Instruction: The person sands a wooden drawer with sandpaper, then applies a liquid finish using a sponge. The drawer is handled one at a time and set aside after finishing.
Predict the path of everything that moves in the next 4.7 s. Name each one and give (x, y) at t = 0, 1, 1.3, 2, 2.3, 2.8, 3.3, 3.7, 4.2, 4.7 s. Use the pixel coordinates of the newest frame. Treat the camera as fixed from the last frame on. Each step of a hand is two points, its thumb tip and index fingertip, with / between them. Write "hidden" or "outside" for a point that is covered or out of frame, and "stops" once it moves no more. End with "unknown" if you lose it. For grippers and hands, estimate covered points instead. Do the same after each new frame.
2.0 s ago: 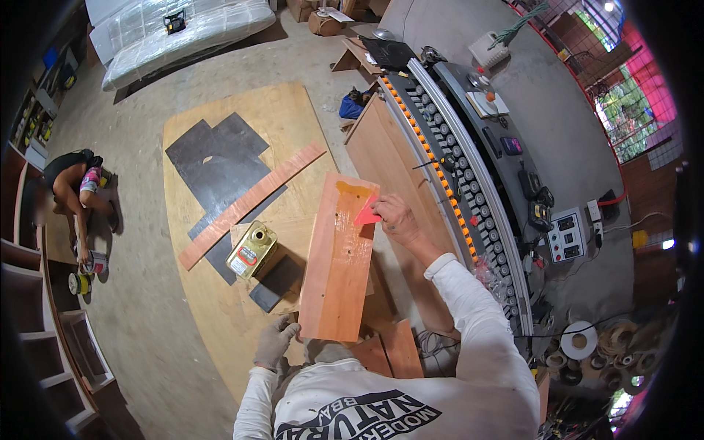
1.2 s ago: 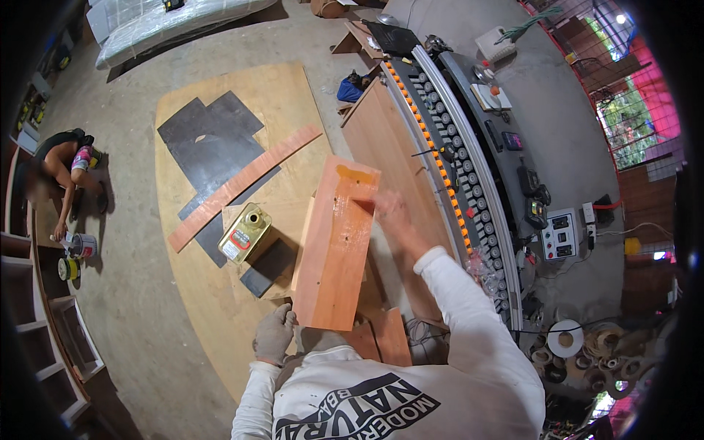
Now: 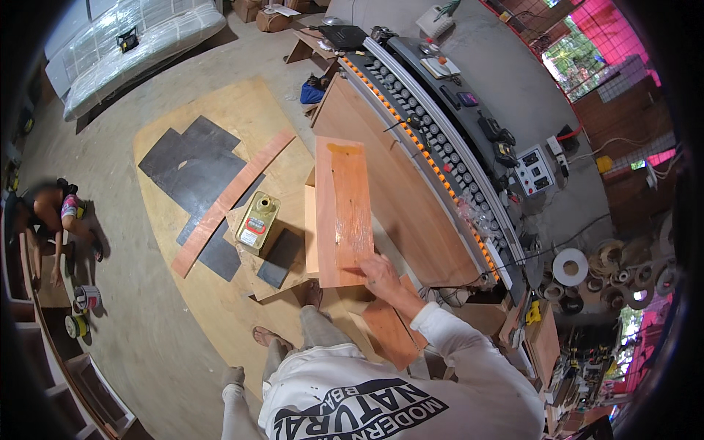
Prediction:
red plastic spreader: (352, 271) (335, 162) (334, 157) (337, 256) (362, 310) (348, 254) (363, 190) (372, 149) (360, 158) (347, 155)
left hand: (239, 366)/(239, 371) (227, 368)/(226, 372) (217, 360)/(217, 365) (170, 298)/(169, 304) (178, 293)/(176, 299) (183, 299)/(184, 303) (209, 380)/(208, 382) (182, 322)/(186, 326) (189, 324)/(190, 330) (184, 328)/(185, 333)
right hand: (367, 269)/(364, 268) (346, 162)/(345, 160) (346, 157)/(344, 157) (346, 266)/(344, 259) (362, 320)/(362, 312) (349, 263)/(353, 262) (372, 196)/(368, 188) (372, 150)/(374, 151) (368, 160)/(368, 161) (348, 162)/(351, 161)

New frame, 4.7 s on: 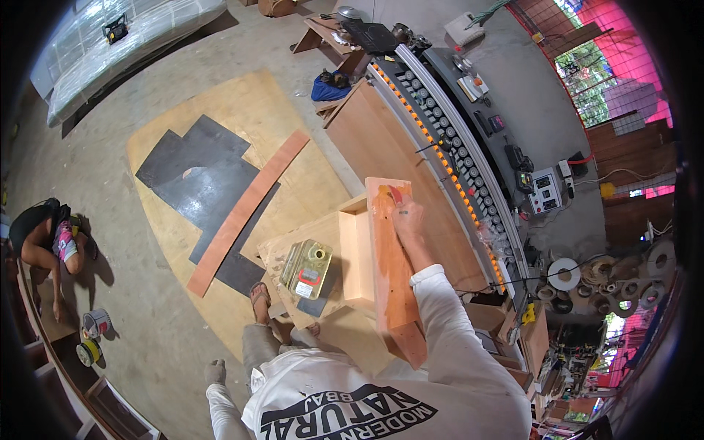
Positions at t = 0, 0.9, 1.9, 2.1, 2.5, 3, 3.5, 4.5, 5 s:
red plastic spreader: (396, 196) (407, 247) (401, 266) (392, 287) (406, 303) (414, 309) (412, 322) (370, 328) (366, 332)
left hand: (221, 360)/(221, 362) (217, 345)/(217, 349) (308, 308)/(307, 302) (383, 303)/(374, 280) (399, 310)/(396, 305) (404, 319)/(405, 318) (404, 329)/(402, 328) (365, 339)/(360, 330) (360, 343)/(355, 336)
right hand: (398, 204)/(400, 202) (412, 245)/(407, 244) (411, 263)/(409, 257) (401, 284)/(399, 280) (388, 222)/(373, 216) (386, 206)/(369, 209) (385, 220)/(373, 224) (397, 311)/(383, 296) (387, 213)/(371, 211)

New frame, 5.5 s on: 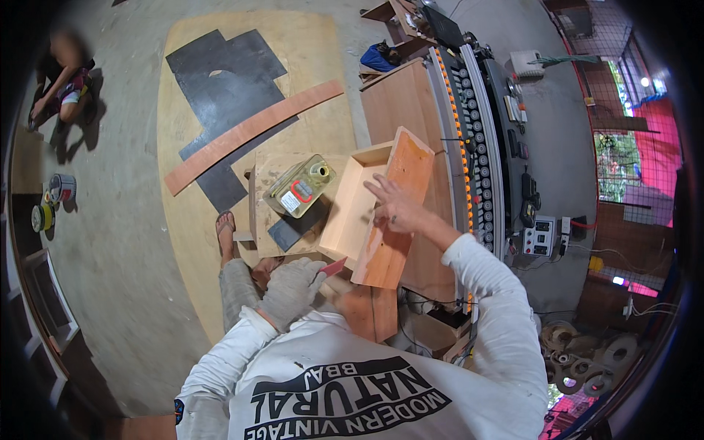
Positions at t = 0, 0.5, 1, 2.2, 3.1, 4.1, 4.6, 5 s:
red plastic spreader: (334, 267) (362, 266) (401, 190) (372, 265) (361, 255) (366, 265) (440, 206) (461, 162)
left hand: (324, 277)/(321, 267) (354, 274)/(350, 264) (244, 261)/(236, 253) (184, 312)/(180, 310) (183, 304)/(181, 303) (178, 319)/(176, 319) (181, 323)/(182, 327) (248, 333)/(245, 333)
right hand: (386, 219)/(373, 211) (370, 272)/(367, 237) (414, 189)/(414, 176) (381, 267)/(378, 259) (370, 262)/(366, 252) (366, 263)/(369, 256) (443, 210)/(439, 201) (462, 178)/(457, 162)

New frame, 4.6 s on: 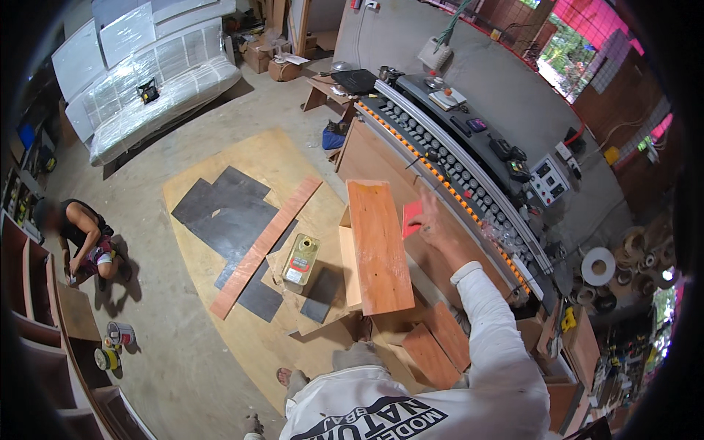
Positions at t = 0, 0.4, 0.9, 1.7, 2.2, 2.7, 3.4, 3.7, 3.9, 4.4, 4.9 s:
red plastic spreader: (412, 218) (413, 174) (388, 181) (379, 180) (372, 180) (369, 177) (353, 179) (352, 154) (375, 171) (395, 185) (395, 177)
left hand: (255, 412)/(256, 415) (317, 403)/(315, 405) (340, 412)/(340, 414) (343, 403)/(342, 407) (358, 409)/(357, 411) (352, 404)/(352, 407) (362, 405)/(361, 407) (359, 407)/(360, 409) (358, 406)/(358, 408) (346, 400)/(349, 403) (356, 401)/(355, 405)
right hand: (418, 219)/(409, 215) (423, 186)/(411, 176) (395, 182)/(392, 177) (383, 179)/(383, 176) (379, 175)/(379, 174) (375, 173)/(376, 173) (358, 171)/(360, 170) (362, 156)/(364, 154) (380, 172)/(379, 170) (399, 186)/(399, 182) (401, 177)/(402, 173)

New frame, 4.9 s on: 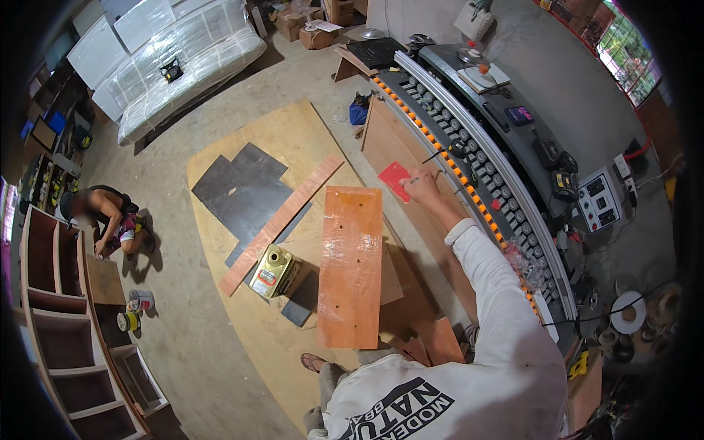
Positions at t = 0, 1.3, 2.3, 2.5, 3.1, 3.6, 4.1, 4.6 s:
red plastic spreader: (396, 180) (381, 190) (355, 206) (360, 253) (334, 326) (372, 200) (375, 192) (366, 188)
left hand: (318, 407)/(319, 408) (320, 402)/(324, 404) (323, 405)/(329, 409) (319, 397)/(321, 399) (283, 414)/(286, 416) (279, 414)/(280, 415) (314, 433)/(315, 435) (288, 404)/(286, 404)
right hand: (403, 182)/(406, 175) (388, 185)/(393, 178) (360, 198)/(356, 194) (360, 246)/(358, 240) (344, 330)/(343, 328) (380, 200)/(374, 193) (387, 183)/(378, 182) (372, 186)/(371, 182)

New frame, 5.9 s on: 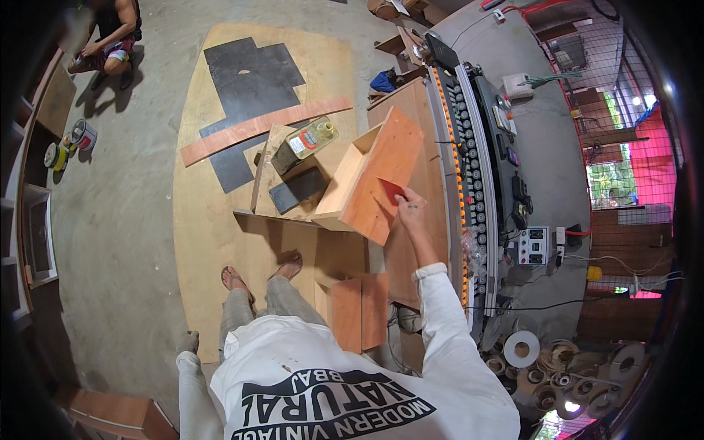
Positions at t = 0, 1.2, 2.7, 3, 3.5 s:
red plastic spreader: (392, 191) (393, 223) (404, 119) (397, 123) (374, 173)
left hand: (196, 332)/(194, 334) (194, 319)/(195, 322) (193, 284)/(191, 288) (203, 286)/(200, 290) (188, 304)/(186, 306)
right hand: (397, 198)/(396, 191) (396, 219)/(397, 219) (410, 119)/(409, 115) (404, 124)/(404, 123) (382, 173)/(382, 173)

